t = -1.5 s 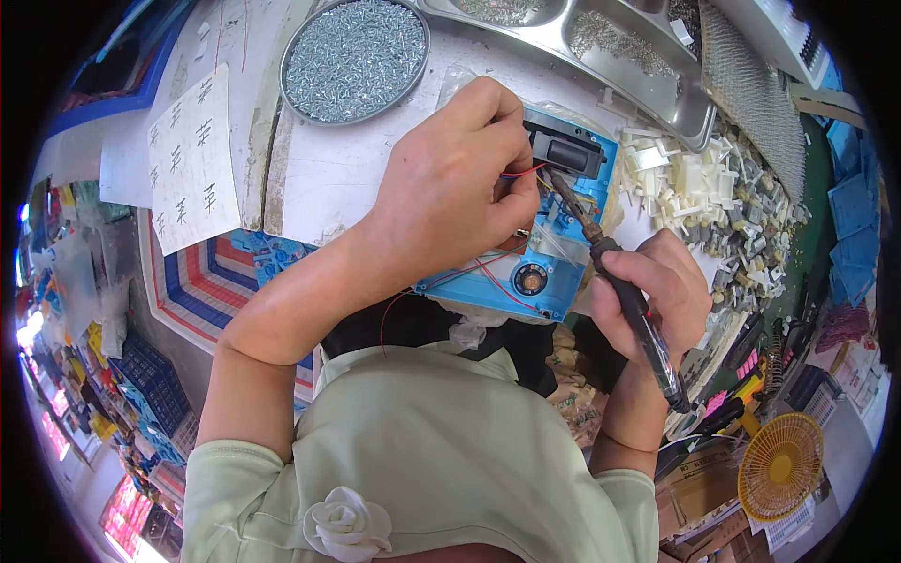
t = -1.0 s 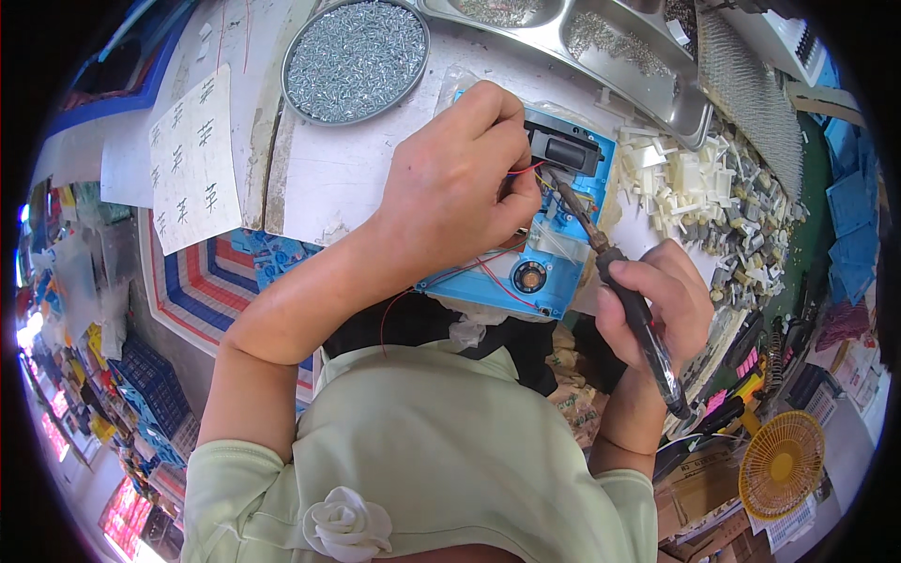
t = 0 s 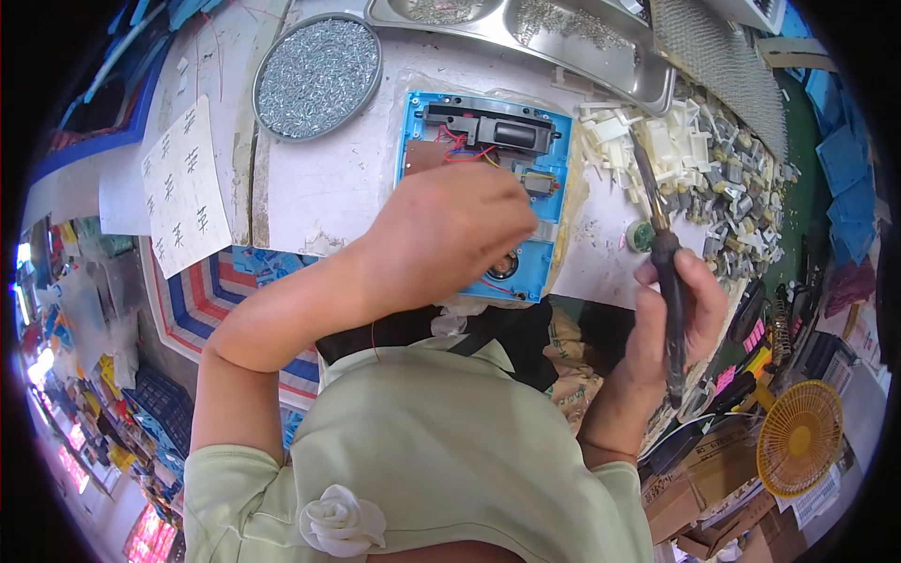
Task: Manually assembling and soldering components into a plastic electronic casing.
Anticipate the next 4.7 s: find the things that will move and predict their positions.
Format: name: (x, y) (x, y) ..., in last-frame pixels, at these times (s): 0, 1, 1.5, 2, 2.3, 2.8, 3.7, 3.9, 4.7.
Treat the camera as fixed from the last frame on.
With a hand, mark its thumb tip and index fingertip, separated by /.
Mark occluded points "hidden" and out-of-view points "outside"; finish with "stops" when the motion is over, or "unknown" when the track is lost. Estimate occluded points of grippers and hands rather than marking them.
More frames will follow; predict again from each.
black-handled soldering iron: (667, 265) (623, 321) (604, 313) (616, 318) (634, 320) (630, 319) (607, 313) (605, 312) (627, 318)
left hand: (510, 234)/(523, 218) (487, 246)/(496, 237) (489, 245)/(494, 237) (488, 246)/(494, 238) (493, 248)/(503, 239) (488, 245)/(498, 236) stops
right hand: (624, 286)/(679, 254) (619, 338)/(625, 312) (590, 322)/(589, 297) (609, 329)/(614, 302) (627, 337)/(637, 306) (623, 334)/(632, 307) (593, 318)/(595, 295) (590, 317)/(591, 294) (620, 328)/(627, 304)

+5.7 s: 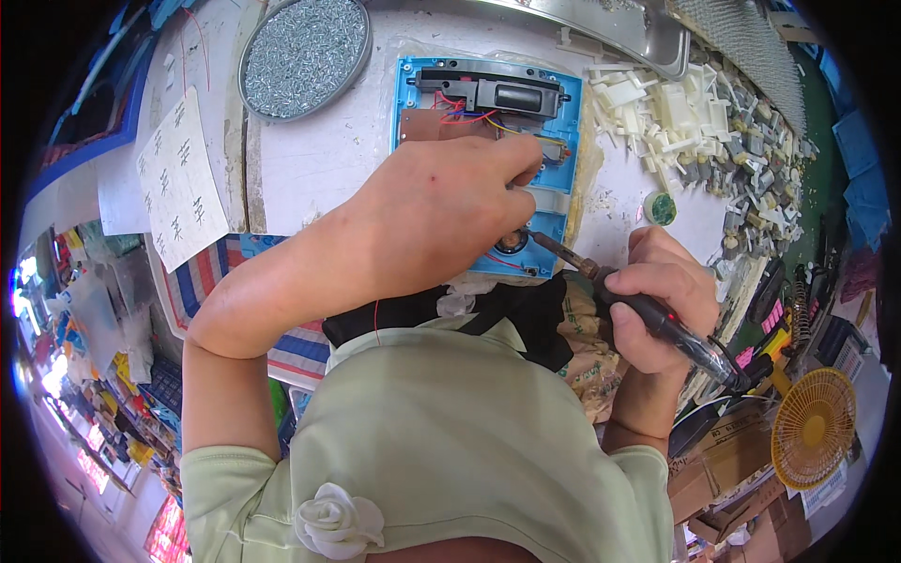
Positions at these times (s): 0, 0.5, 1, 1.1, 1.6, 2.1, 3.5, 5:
black-handled soldering iron: (639, 301) (636, 304) (768, 384) (778, 410) (792, 383) (804, 326) stops
left hand: (500, 228)/(498, 213) (493, 230)/(501, 214) (488, 228)/(492, 219) (480, 217)/(492, 205) (473, 226)/(485, 209) (451, 229)/(500, 205) (517, 177)/(544, 153) (518, 147)/(515, 123)
right hand: (614, 302)/(616, 276) (607, 297)/(610, 273) (773, 396)/(779, 377) (778, 430)/(784, 419) (796, 354)/(799, 347) (572, 164)/(584, 156) (569, 148)/(587, 161) (556, 154)/(571, 165)

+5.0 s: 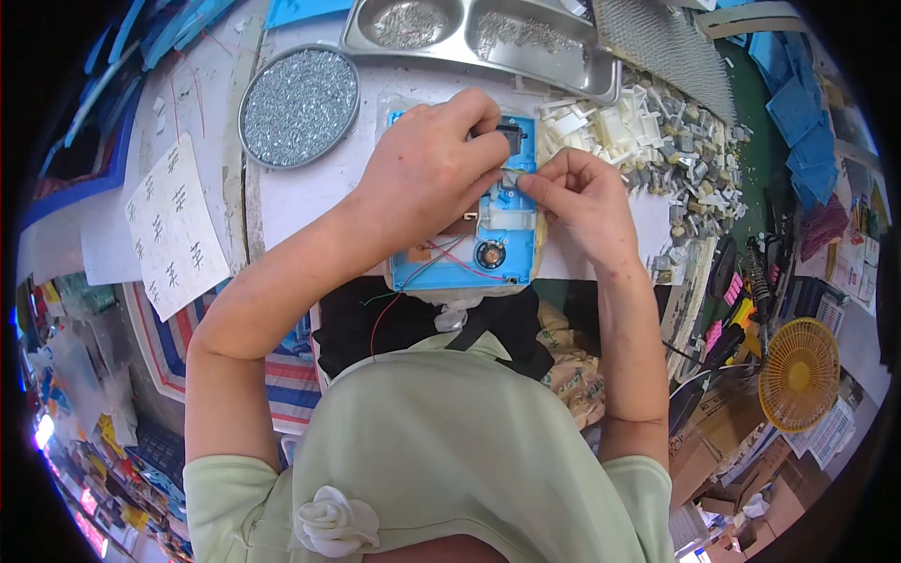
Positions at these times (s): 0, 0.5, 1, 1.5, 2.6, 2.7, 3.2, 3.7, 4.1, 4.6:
blue plastic casing cover: hidden hidden hidden (798, 180) (479, 189) (475, 190) (472, 194) (472, 195) (468, 193) (462, 193)
left hand: (492, 180)/(489, 161) (471, 168)/(467, 156) (472, 209)/(480, 190) (486, 185)/(515, 159) (448, 217)/(419, 130) (440, 221)/(412, 136) (421, 241)/(399, 182) (415, 271)/(404, 202) (416, 270)/(404, 204) (415, 281)/(404, 186)
right hand: (521, 182)/(534, 190) (598, 129)/(604, 134) (759, 125)/(762, 130) (829, 178)/(834, 186) (534, 244)/(550, 198) (532, 241)/(544, 195) (525, 244)/(521, 198) (534, 250)/(523, 201) (539, 250)/(518, 196) (540, 257)/(519, 190)

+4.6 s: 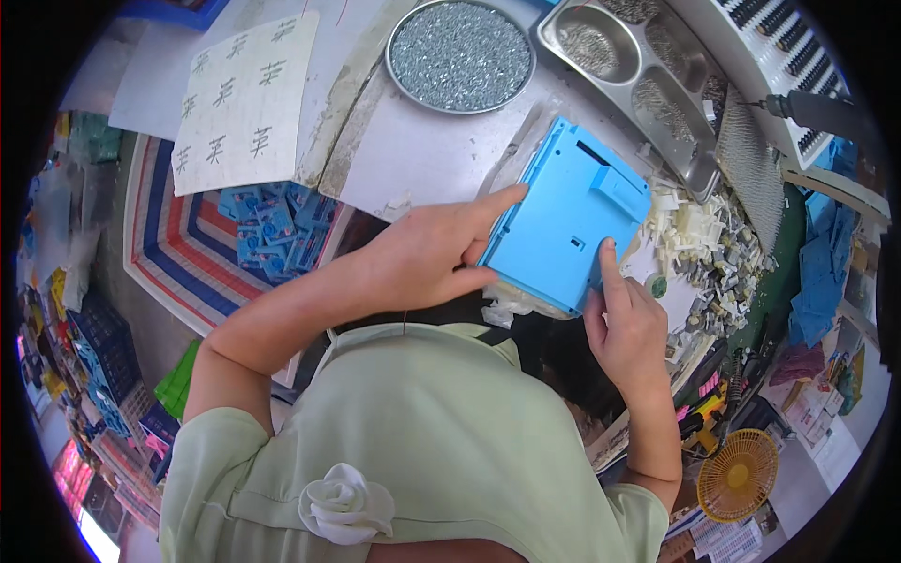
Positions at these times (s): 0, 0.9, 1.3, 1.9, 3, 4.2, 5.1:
left hand: (487, 273)/(524, 185) (479, 69)/(464, 60) (490, 75)/(466, 78) (558, 155)/(536, 143) (524, 141)/(504, 125) (465, 77)/(455, 69) (457, 68)/(450, 64)
right hand: (593, 298)/(611, 238) (520, 77)/(511, 55) (490, 38)/(498, 36) (657, 189)/(658, 178) (643, 208)/(643, 178) (648, 196)/(647, 189) (502, 55)/(505, 49)

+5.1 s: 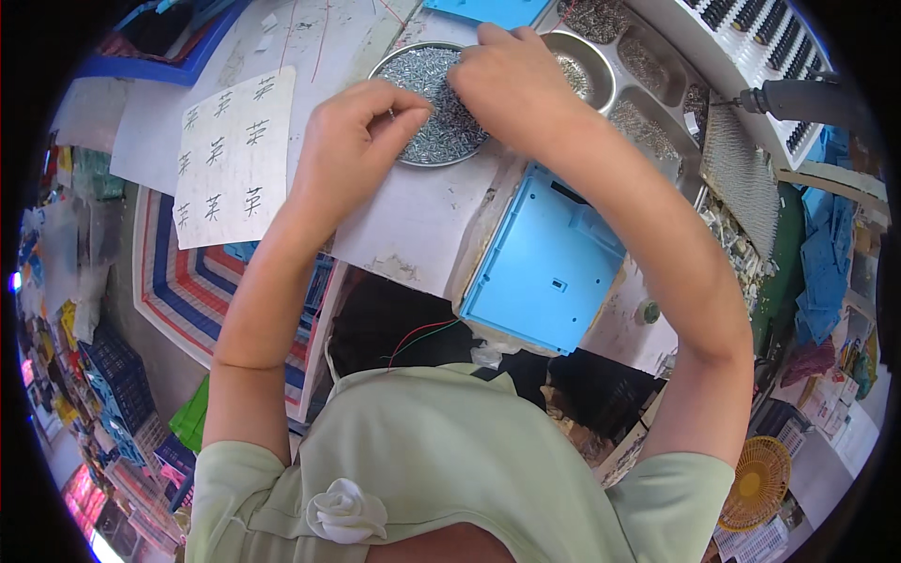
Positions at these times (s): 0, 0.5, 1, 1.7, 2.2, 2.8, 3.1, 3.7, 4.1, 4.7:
gray electric screwdriver: (819, 101) (819, 101) hidden hidden (736, 154) (737, 420) (736, 438) (702, 455) (654, 473) (728, 430)
left hand: (428, 117)/(421, 113) (505, 203)/(499, 199) (528, 276)/(535, 270) (548, 323)/(567, 317) (538, 315)/(545, 305) (556, 332)/(566, 319) (565, 342)/(572, 330) (547, 310)/(557, 301) (541, 305)/(547, 297) (537, 310)/(547, 300)
right hand: (475, 93)/(478, 86) (492, 82)/(494, 55) (602, 288)/(611, 279) (683, 283)/(697, 266) (849, 203)/(794, 98) (726, 456)/(742, 409) (728, 484)/(750, 443) (664, 471)/(686, 434) (590, 444)/(614, 421) (652, 416)/(672, 378)

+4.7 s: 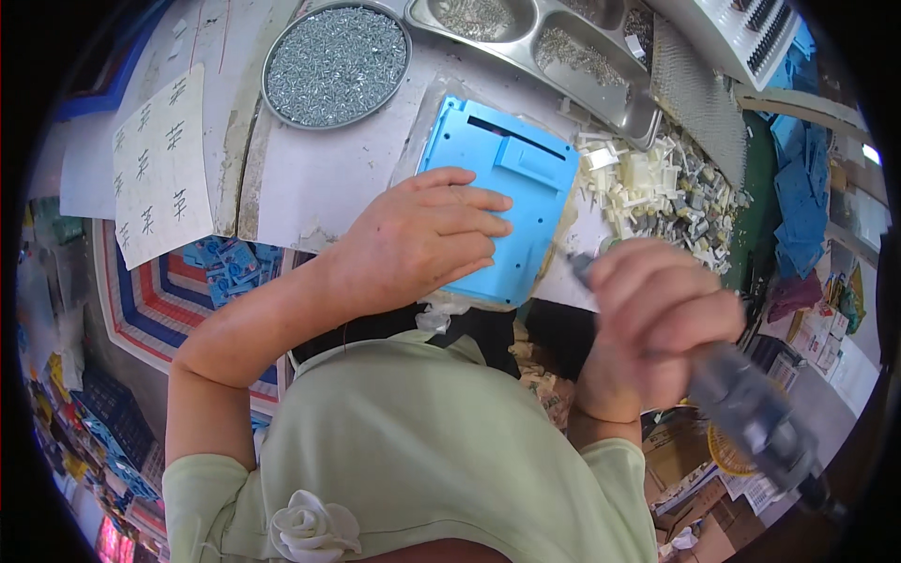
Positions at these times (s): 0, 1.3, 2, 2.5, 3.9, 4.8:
gray electric screwdriver: (718, 380) (732, 332) (641, 53) (654, 95) (519, 358) (527, 337)
left hand: (479, 262)/(487, 250) (477, 247)/(479, 232) (343, 79)/(338, 76) (350, 71)/(338, 72) (409, 242)/(401, 232) (397, 248)/(395, 233)
right hand: (616, 374)/(639, 323) (703, 457)/(699, 337) (556, 26)/(529, 15) (534, 57)/(549, 65) (527, 389)/(452, 280) (385, 313)/(414, 256)

